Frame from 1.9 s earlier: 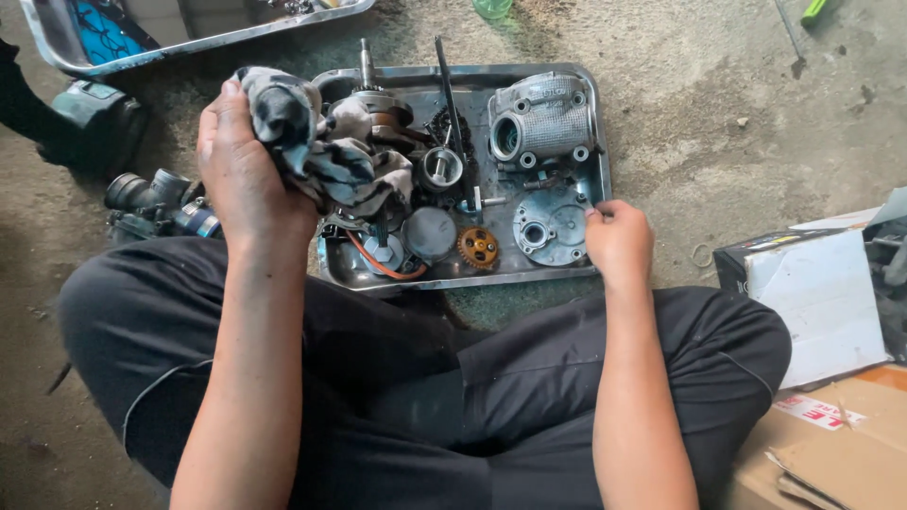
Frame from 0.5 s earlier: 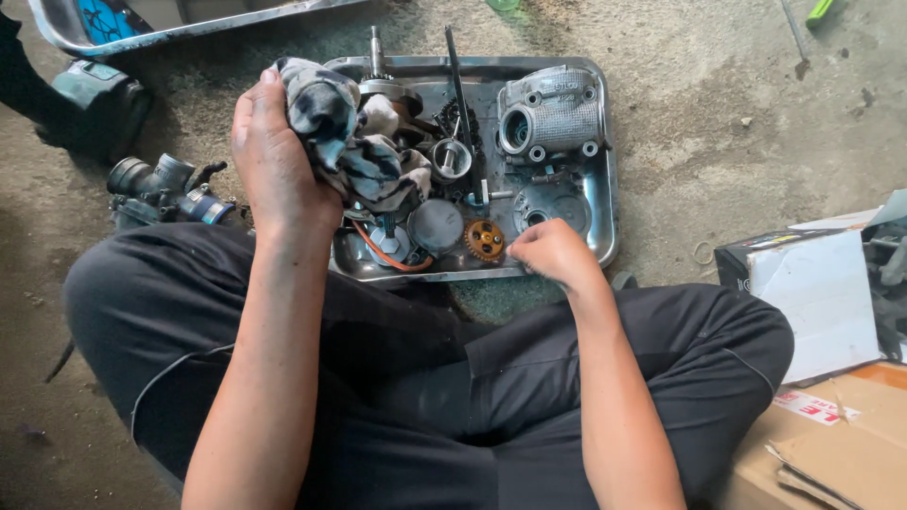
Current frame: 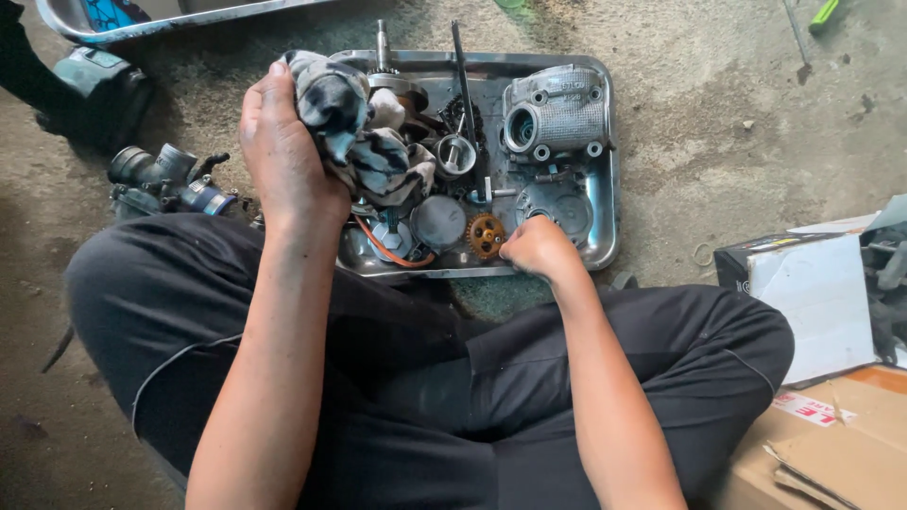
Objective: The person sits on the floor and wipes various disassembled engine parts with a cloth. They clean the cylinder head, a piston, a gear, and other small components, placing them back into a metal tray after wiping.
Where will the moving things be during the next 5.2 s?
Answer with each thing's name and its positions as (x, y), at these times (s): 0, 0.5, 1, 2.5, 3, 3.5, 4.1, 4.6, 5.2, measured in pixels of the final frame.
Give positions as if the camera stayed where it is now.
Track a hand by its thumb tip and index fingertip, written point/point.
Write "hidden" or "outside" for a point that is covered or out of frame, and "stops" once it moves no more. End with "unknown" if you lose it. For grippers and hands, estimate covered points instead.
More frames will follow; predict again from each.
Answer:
striped grey-white cloth: (357, 135) (353, 133) (364, 130) (380, 142) (441, 181) (482, 250) (488, 239) (492, 237) (475, 205)
orange-brown gear: (486, 235) (486, 235) (486, 235) (479, 217) (507, 194) (494, 194) (492, 182) (506, 176) (501, 195)
left hand: (269, 65)/(295, 62) (270, 66)/(295, 61) (284, 66)/(307, 61) (315, 73)/(339, 81) (423, 126)/(453, 134) (487, 179)/(497, 174) (474, 165)/(493, 170) (480, 168)/(506, 168) (448, 143)/(490, 148)
right hand: (503, 250)/(510, 253) (605, 198)/(599, 207) (628, 186)/(631, 187) (468, 250)/(493, 202) (490, 230)/(519, 187) (487, 233)/(502, 186) (521, 190)/(521, 184) (524, 189)/(528, 177) (528, 192)/(529, 183)

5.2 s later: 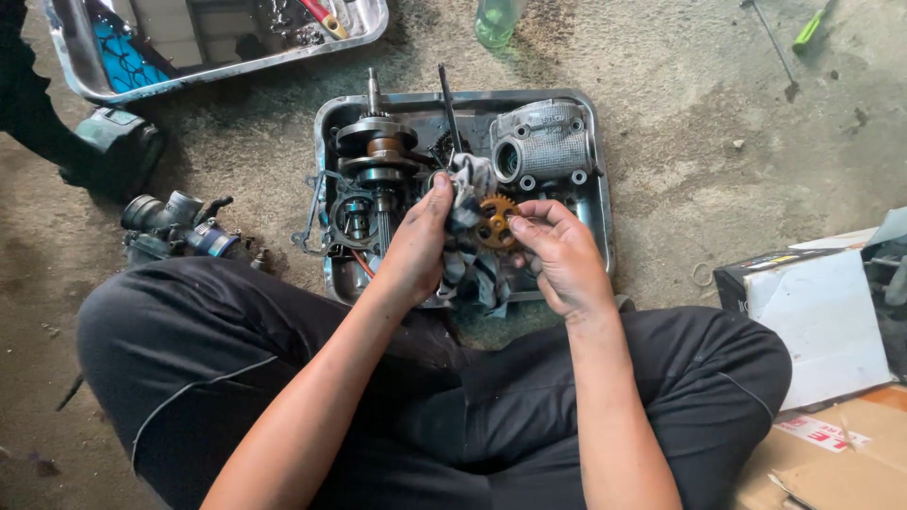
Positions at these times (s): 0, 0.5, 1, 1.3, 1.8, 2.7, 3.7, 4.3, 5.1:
striped grey-white cloth: (471, 234) (477, 243) (470, 233) (473, 254) (472, 229) (305, 148) (212, 125) (221, 122) (461, 190)
orange-brown gear: (496, 222) (504, 233) (492, 217) (495, 223) (564, 233) (589, 263) stops
round metal housing with orange hose: (430, 263) (430, 263) (430, 263) (430, 263) (430, 263) (430, 263) (428, 256) (475, 228) (515, 240)
left hand: (442, 177)/(483, 180) (473, 220)/(493, 188) (467, 195)/(474, 194) (457, 190)/(474, 195) (450, 179)/(459, 179) (215, 99)/(231, 94) (91, 116)/(138, 78) (114, 102)/(171, 56) (509, 224)/(495, 188)
right hand: (521, 220)/(522, 210) (512, 224)/(511, 215) (488, 235)/(488, 208) (502, 238)/(501, 207) (578, 244)/(560, 218) (604, 261)/(603, 235) (417, 277)/(441, 222) (505, 214)/(466, 214) (524, 217)/(500, 210)

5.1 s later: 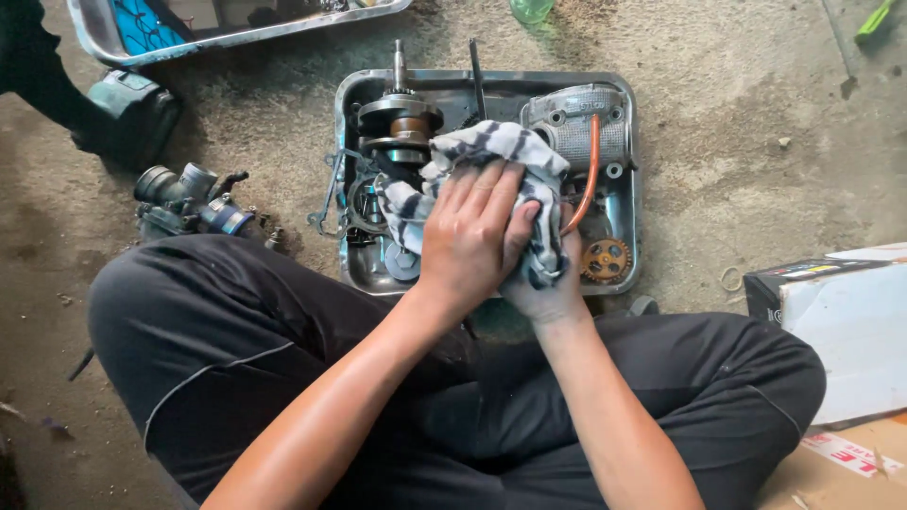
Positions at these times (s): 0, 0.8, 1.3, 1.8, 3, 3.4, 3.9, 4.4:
striped grey-white cloth: (482, 170) (487, 175) (484, 171) (450, 190) (457, 191) (459, 209) (468, 123) (457, 144)
round metal housing with orange hose: (536, 227) (543, 224) (520, 213) (482, 195) (502, 191) (484, 161) (499, 168) (533, 158)
left hand: (531, 210)/(518, 170) (526, 211)/(522, 193) (496, 197)/(496, 180) (457, 169)/(469, 182) (457, 143)/(504, 168) (459, 149)/(485, 142) (508, 203)/(478, 130) (453, 188)/(474, 166)
right hand: (545, 202)/(520, 193) (551, 180)/(523, 180) (532, 196)/(537, 157) (470, 233)/(496, 173) (479, 237)/(533, 132) (541, 186)/(528, 193) (501, 199)/(487, 176) (577, 162)/(560, 160)

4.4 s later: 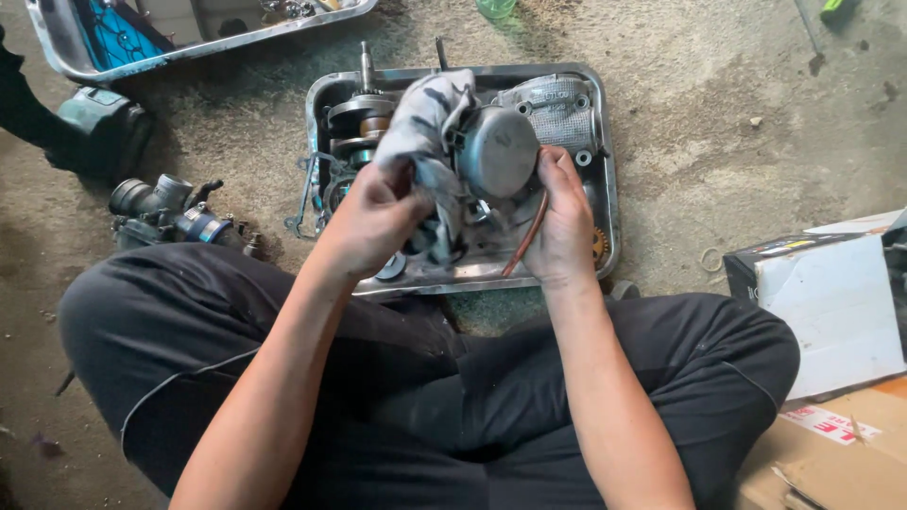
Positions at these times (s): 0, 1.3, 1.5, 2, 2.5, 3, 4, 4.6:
striped grey-white cloth: (425, 142) (447, 206) (437, 170) (432, 153) (404, 126) (445, 158) (383, 109) (410, 207)
round metal housing with orange hose: (499, 152) (499, 167) (510, 160) (480, 196) (478, 214) (487, 243) (524, 242) (633, 250)
left hand: (423, 186)/(444, 163) (458, 189)/(464, 164) (437, 180)/(439, 159) (443, 177)/(445, 154) (409, 137)/(424, 143) (462, 179)/(437, 170) (372, 112)/(359, 80) (489, 221)/(493, 195)
right hand: (548, 154)/(531, 154) (529, 201)/(521, 121) (556, 176)/(515, 121) (528, 178)/(484, 179) (516, 173)/(457, 197) (502, 194)/(472, 217) (541, 195)/(514, 221) (656, 207)/(631, 222)

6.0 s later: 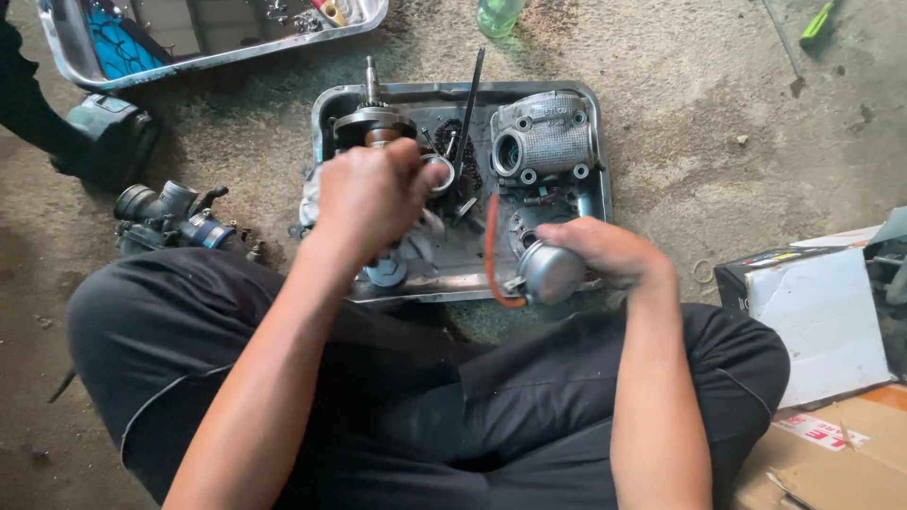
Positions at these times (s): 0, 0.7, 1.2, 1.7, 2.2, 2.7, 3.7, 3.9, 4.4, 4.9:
striped grey-white cloth: (323, 210) (371, 206) (398, 215) (420, 255) (446, 247) (468, 239) (485, 229) (498, 226) (474, 217) (477, 221)
round metal housing with orange hose: (551, 272) (581, 250) (507, 258) (503, 259) (498, 248) stops
small flanged metal tensioner: (466, 211) (504, 207) (476, 202) (427, 194) (444, 180) (458, 188) (450, 183) (434, 177) stops
left hand: (441, 173)/(416, 178) (486, 219)/(484, 214) (388, 158)/(404, 169) (408, 168)/(435, 184) (437, 168)/(439, 185) (462, 184)/(470, 199) (443, 175)/(469, 178) (422, 172)/(445, 172) (423, 166)/(451, 167) (433, 163)/(451, 167)
right hand: (540, 235)/(541, 269) (583, 202)/(564, 226) (493, 217)/(510, 255) (501, 219)/(535, 236) (486, 229)/(479, 208) (501, 199)/(494, 186) (525, 174)/(538, 162) (562, 163)/(565, 152) (506, 189)/(495, 164) (494, 204)/(493, 189)

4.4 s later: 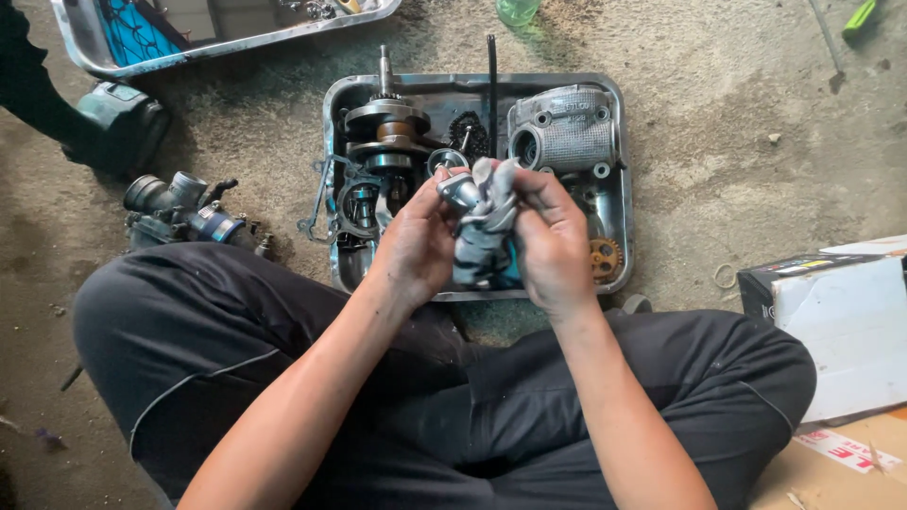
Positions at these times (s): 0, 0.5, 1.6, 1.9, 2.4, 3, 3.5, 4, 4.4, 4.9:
striped grey-white cloth: (489, 227) (492, 229) (498, 216) (510, 201) (525, 184) (502, 199) (478, 201) (495, 207) (484, 190) (513, 183)
small flanged metal tensioner: (461, 190) (459, 190) (473, 180) (481, 199) (487, 215) (461, 188) (456, 189) (478, 189) (472, 192) (465, 194)
left hand: (437, 172)/(466, 173) (448, 169)/(466, 173) (472, 182)/(479, 166) (485, 202)/(487, 181) (508, 229)/(491, 185) (444, 164)/(468, 165) (467, 194)/(488, 176) (468, 180)/(482, 170) (463, 184)/(480, 159) (448, 169)/(473, 168)
right hand: (524, 198)/(513, 171) (510, 212)/(510, 196) (505, 197)/(505, 188) (527, 189)/(529, 165) (510, 187)/(507, 180) (520, 192)/(503, 170) (485, 205)/(488, 166) (501, 196)/(499, 179) (478, 210)/(485, 188) (510, 188)/(517, 176)

